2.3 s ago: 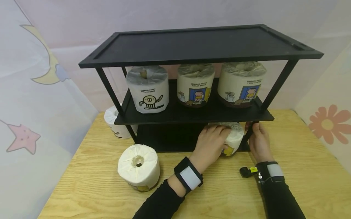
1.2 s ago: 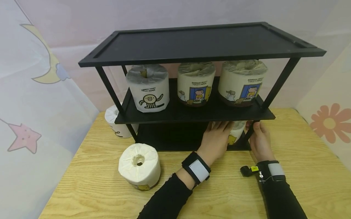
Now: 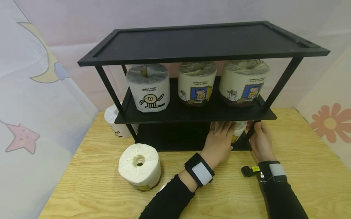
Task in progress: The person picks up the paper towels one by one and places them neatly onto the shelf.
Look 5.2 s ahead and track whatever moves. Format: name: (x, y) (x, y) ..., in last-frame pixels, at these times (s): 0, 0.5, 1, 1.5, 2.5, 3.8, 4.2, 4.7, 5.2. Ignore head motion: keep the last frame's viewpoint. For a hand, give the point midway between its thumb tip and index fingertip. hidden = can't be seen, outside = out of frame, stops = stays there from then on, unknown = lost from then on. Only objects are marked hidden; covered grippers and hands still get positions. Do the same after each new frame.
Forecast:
left hand: (239, 135) (242, 141) (248, 148) (243, 160) (211, 183) (153, 172) (149, 174) (145, 176) (145, 176)

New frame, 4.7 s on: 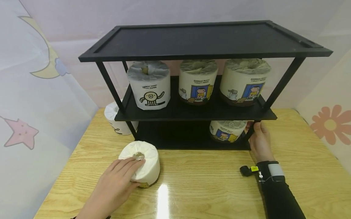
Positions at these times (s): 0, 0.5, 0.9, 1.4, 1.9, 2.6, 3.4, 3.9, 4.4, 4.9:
cream toilet paper roll with colorful cartoon wrapper: (139, 164) (139, 164) (139, 163) (144, 161) (155, 159) (170, 159) (182, 152) (184, 150) (187, 148) (186, 145)
left hand: (144, 174) (144, 174) (145, 173) (147, 168) (159, 167) (172, 165) (185, 160) (188, 157) (191, 154) (191, 152)

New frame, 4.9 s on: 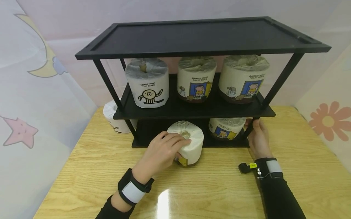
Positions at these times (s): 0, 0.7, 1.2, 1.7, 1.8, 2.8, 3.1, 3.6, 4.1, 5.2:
cream toilet paper roll with colorful cartoon wrapper: (185, 143) (188, 139) (189, 137) (191, 135) (191, 135) (191, 132) (191, 132) (192, 131) stops
left hand: (190, 149) (192, 144) (193, 139) (192, 137) (192, 136) (193, 132) (193, 130) (193, 128) (194, 127) (192, 125)

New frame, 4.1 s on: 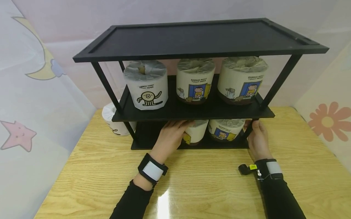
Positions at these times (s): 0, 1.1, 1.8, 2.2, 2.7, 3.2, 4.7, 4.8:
left hand: (193, 128) (191, 126) (192, 126) (194, 127) (198, 128) (202, 127) stops

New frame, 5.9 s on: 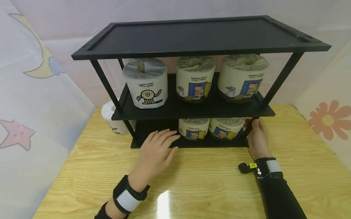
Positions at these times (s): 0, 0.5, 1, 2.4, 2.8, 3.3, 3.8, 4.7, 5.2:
left hand: (182, 142) (158, 140) (144, 142) (120, 133) (120, 128) (119, 120) (120, 117) (120, 119) (120, 120)

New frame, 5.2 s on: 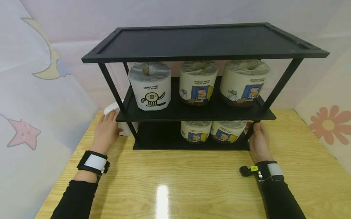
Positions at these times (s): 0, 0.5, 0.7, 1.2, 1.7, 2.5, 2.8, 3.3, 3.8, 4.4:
white toilet paper roll with black line drawing: (120, 119) (118, 119) (118, 119) (115, 120) (113, 121) (109, 125) (108, 128) (109, 133) (110, 139) (110, 143)
left hand: (123, 122) (123, 122) (122, 122) (119, 125) (117, 126) (111, 133) (109, 135) (109, 142) (109, 149) (110, 154)

